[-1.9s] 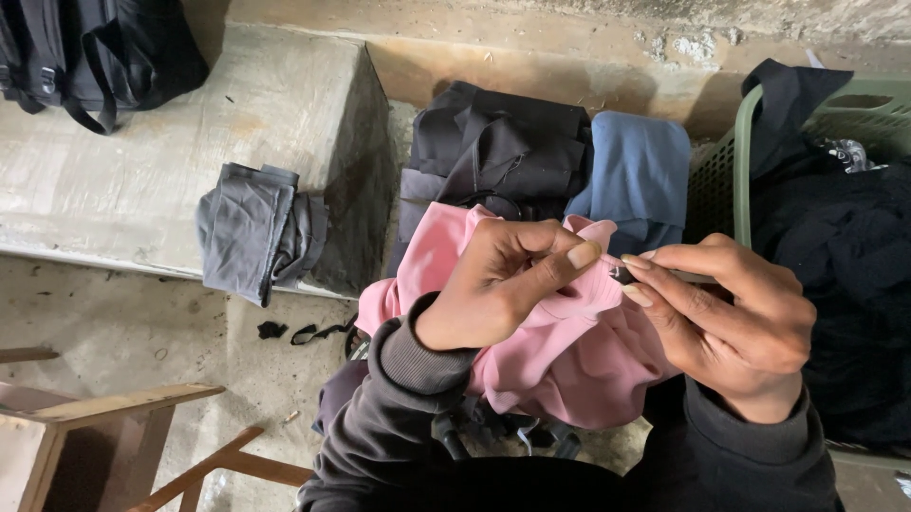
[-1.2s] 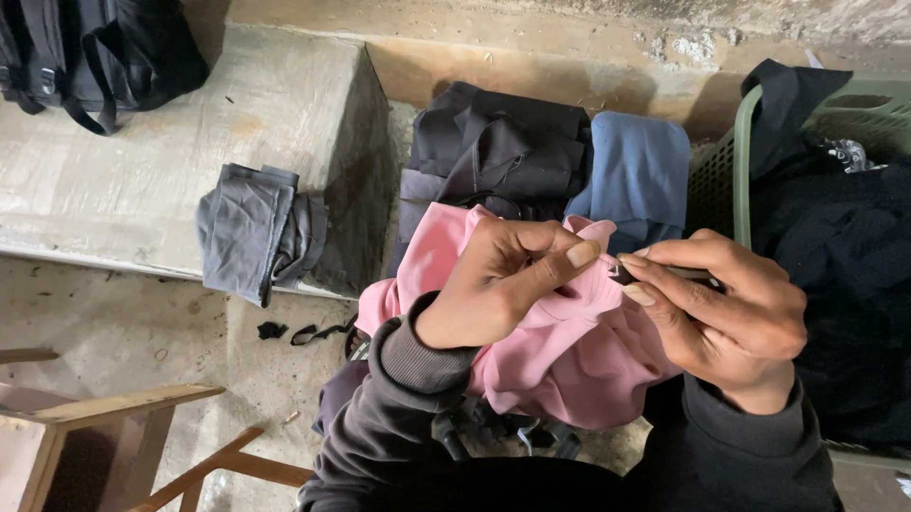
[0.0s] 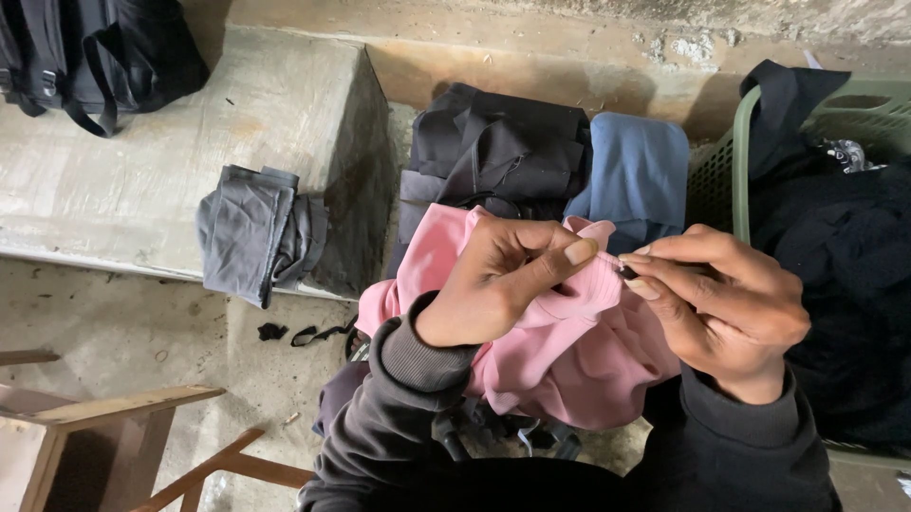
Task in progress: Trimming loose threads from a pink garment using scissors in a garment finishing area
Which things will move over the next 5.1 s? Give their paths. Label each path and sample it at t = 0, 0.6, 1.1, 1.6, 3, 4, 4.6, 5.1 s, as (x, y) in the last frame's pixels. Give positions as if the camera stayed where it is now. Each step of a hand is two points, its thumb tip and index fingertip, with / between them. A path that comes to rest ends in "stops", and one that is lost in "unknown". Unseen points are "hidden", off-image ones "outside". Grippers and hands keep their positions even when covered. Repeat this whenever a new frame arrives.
pink zippered garment: (548, 334) (537, 322) (519, 312) (523, 326) stops
small black thread snips: (663, 270) (687, 256) (594, 333) stops
folded charcoal black cloth: (498, 148) (498, 148) (498, 148) (494, 156) (488, 151) (487, 92) (329, 82) (268, 114)
left hand: (582, 248)/(585, 282) (534, 302)/(533, 310) (489, 285)/(486, 273) (476, 179)/(454, 180) (499, 193)/(484, 200) (512, 122)/(508, 106) (323, 110)/(342, 100) (259, 140)/(296, 166)
right hand: (628, 270)/(640, 254) (650, 250)/(648, 235) (574, 329)/(570, 312) (539, 174)/(554, 125) (514, 148)/(522, 132) (527, 107)/(508, 90) (349, 78)/(349, 87) (281, 119)/(306, 82)

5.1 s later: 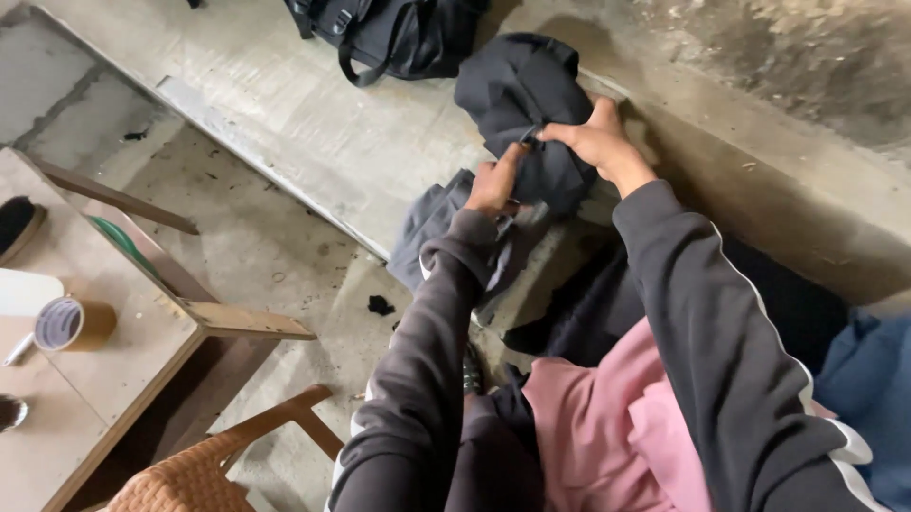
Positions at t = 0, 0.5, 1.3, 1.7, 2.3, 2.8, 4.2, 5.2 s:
pink zippered garment: (615, 427) (615, 427) (615, 427) (615, 427) (615, 427) (615, 427) (634, 381) (655, 399)
folded charcoal black cloth: (530, 117) (519, 139) (497, 136) (512, 140) stops
folded blue cloth: (868, 377) (868, 377) (868, 377) (853, 362) outside (590, 67) (582, 87) (582, 87)
left hand: (521, 143)/(524, 175) (527, 156)/(512, 129) (598, 159)/(582, 129) (848, 354)/(763, 307) outside/(871, 271) (568, 61)/(536, 77) (647, 372)/(658, 342) (673, 350)/(654, 366)
right hand: (546, 131)/(579, 103) (533, 154)/(537, 136) (813, 218)/(833, 206) (880, 382)/(888, 396) outside (905, 400)/outside (730, 335)/(730, 325) (775, 477)/(787, 469)

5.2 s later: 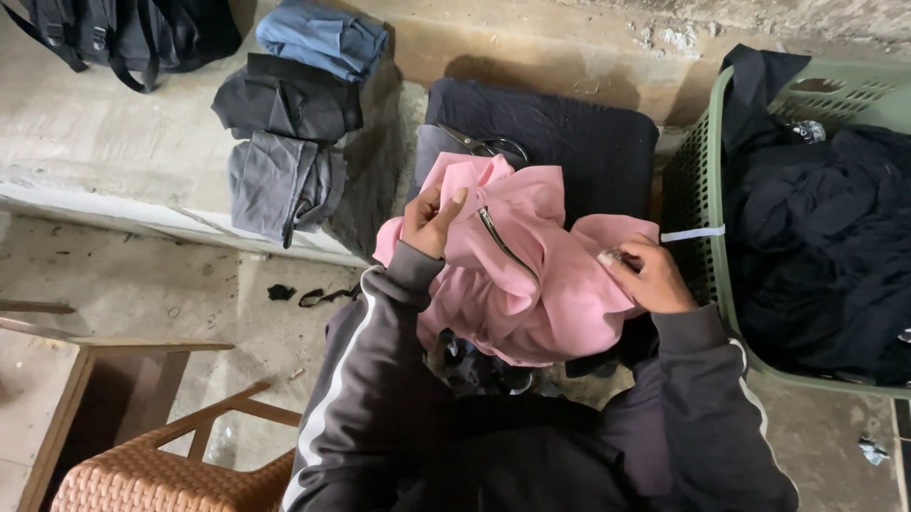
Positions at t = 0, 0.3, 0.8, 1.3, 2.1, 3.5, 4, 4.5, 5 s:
pink zippered garment: (520, 263) (514, 263) (537, 261) (542, 252) (544, 258) (620, 236) (643, 156) (508, 145) (484, 217)
small black thread snips: (626, 260) (626, 230) (618, 157) (675, 92) (660, 99) outside outside outside (703, 89)
left hand: (464, 192)/(459, 211) (467, 175)/(471, 193) (532, 129)/(540, 132) (558, 179)/(558, 149) (584, 192)/(579, 160) (572, 326)/(583, 215) (618, 204)/(640, 131) (509, 279)/outside (410, 125)/(412, 145)
right hand: (603, 264)/(610, 255) (596, 231)/(605, 238) (561, 187)/(557, 180) (603, 143)/(598, 142) (619, 141)/(616, 170) (850, 102)/(821, 94) outside outside (648, 69)/(639, 99)

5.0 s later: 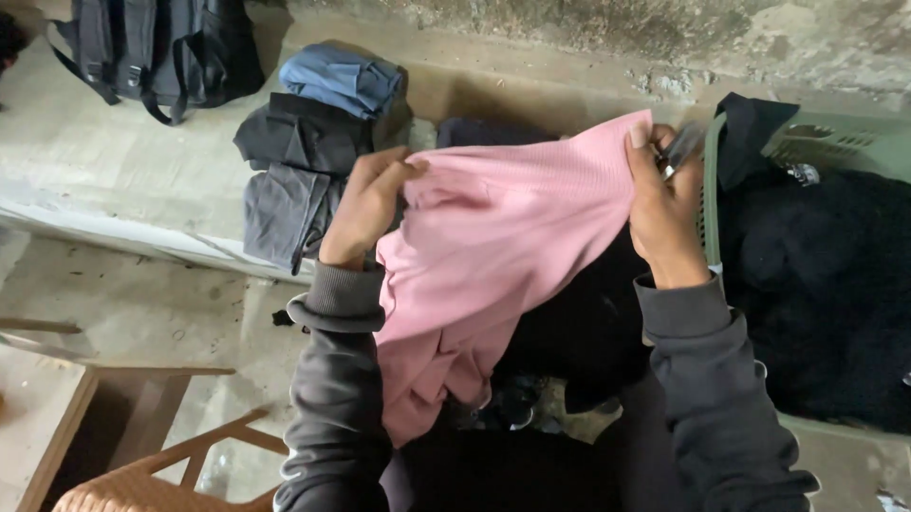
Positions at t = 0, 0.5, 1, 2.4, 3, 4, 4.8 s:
pink zippered garment: (484, 256) (485, 254) (470, 290) (500, 274) (511, 269) (526, 255) (521, 312)
small black thread snips: (675, 154) (641, 164) (628, 190) (637, 209) (642, 158) (625, 168) (670, 238)
left hand: (415, 173)/(416, 191) (461, 209)/(424, 170) (489, 435)/(483, 432) (506, 364)/(508, 320) (474, 274)/(461, 244) (541, 153)/(524, 184) (512, 248)/(486, 246)
right hand: (632, 128)/(626, 154) (614, 140)/(609, 156) (603, 183)/(596, 193) (612, 205)/(610, 215) (609, 145)/(607, 167) (595, 143)/(589, 165) (603, 258)/(618, 242)

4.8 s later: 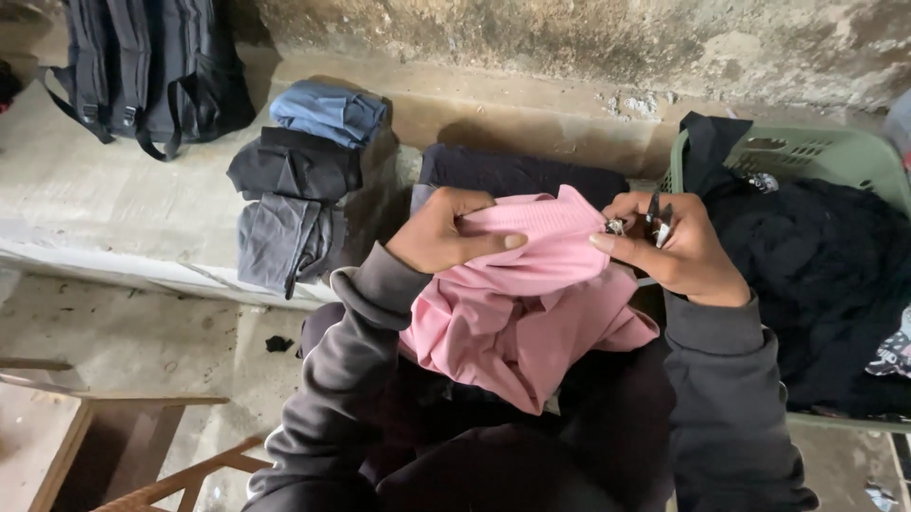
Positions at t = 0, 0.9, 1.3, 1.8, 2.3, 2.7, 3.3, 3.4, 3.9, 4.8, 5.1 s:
pink zippered garment: (524, 299) (503, 261) (506, 247) (506, 254) (511, 274) (518, 261) (540, 250) (539, 247) (526, 262) (501, 268) (499, 266)
small black thread snips: (658, 223) (704, 146) (681, 137) (642, 195) (642, 212) (719, 209) (773, 206) (773, 206) (734, 171) (604, 228) (611, 231)
left hand: (513, 238)/(488, 238) (426, 189)/(398, 203) (423, 157)/(429, 156) (518, 164)/(522, 152) (497, 222)/(489, 225) (473, 219)/(476, 219) (472, 177)/(467, 178) (472, 167)/(470, 164) (490, 168)/(493, 166) (523, 173)/(532, 172) (511, 165)/(517, 169)
right hand: (597, 245)/(610, 230) (650, 163)/(648, 156) (654, 150)/(655, 146) (596, 207)/(594, 172) (584, 226)/(586, 214) (704, 195)/(696, 193) (778, 169)/(765, 184) (779, 168)/(759, 180) (681, 162)/(687, 157) (543, 214)/(552, 203) (545, 215)/(549, 211)

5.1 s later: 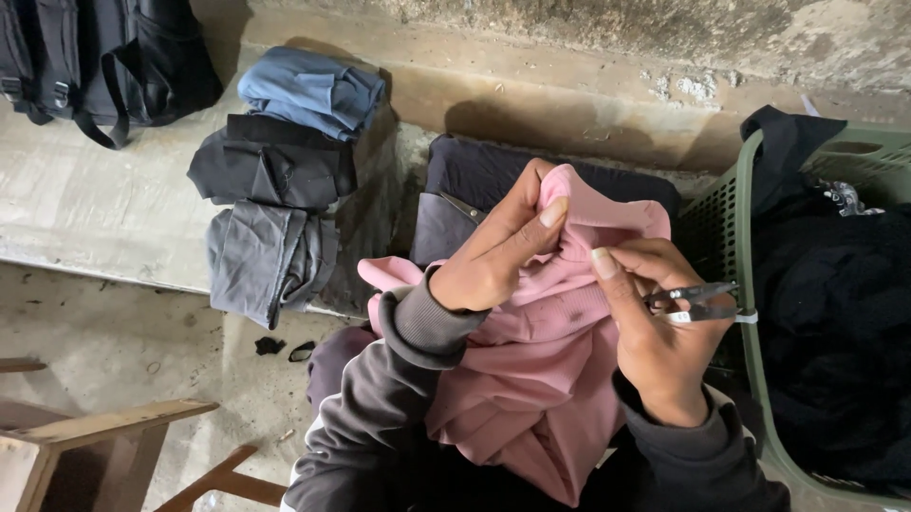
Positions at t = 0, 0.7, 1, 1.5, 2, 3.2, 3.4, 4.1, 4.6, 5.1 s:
pink zippered garment: (534, 341) (533, 355) (534, 355) (536, 358) (534, 375) (525, 349) (522, 342) (520, 351) (520, 346) (523, 337)
small black thread snips: (693, 303) (657, 280) (658, 275) (700, 258) (667, 323) (614, 332) (632, 355) (583, 362) (601, 357) (618, 444)
left hand: (559, 211)/(565, 208) (541, 308)/(553, 293) (529, 304)/(546, 282) (542, 287)/(546, 262) (567, 340)/(558, 281) (482, 317)/(479, 298) (462, 310)/(462, 292) (436, 313)/(439, 294) (406, 319)/(412, 298) (430, 292)/(438, 266)
right hand: (597, 267)/(603, 261) (590, 313)/(573, 238) (580, 305)/(574, 267) (627, 257)/(620, 256) (592, 317)/(614, 325) (556, 320)/(570, 330) (563, 341)/(571, 353) (519, 337)/(523, 314) (536, 321)/(542, 319) (565, 451)/(564, 451)

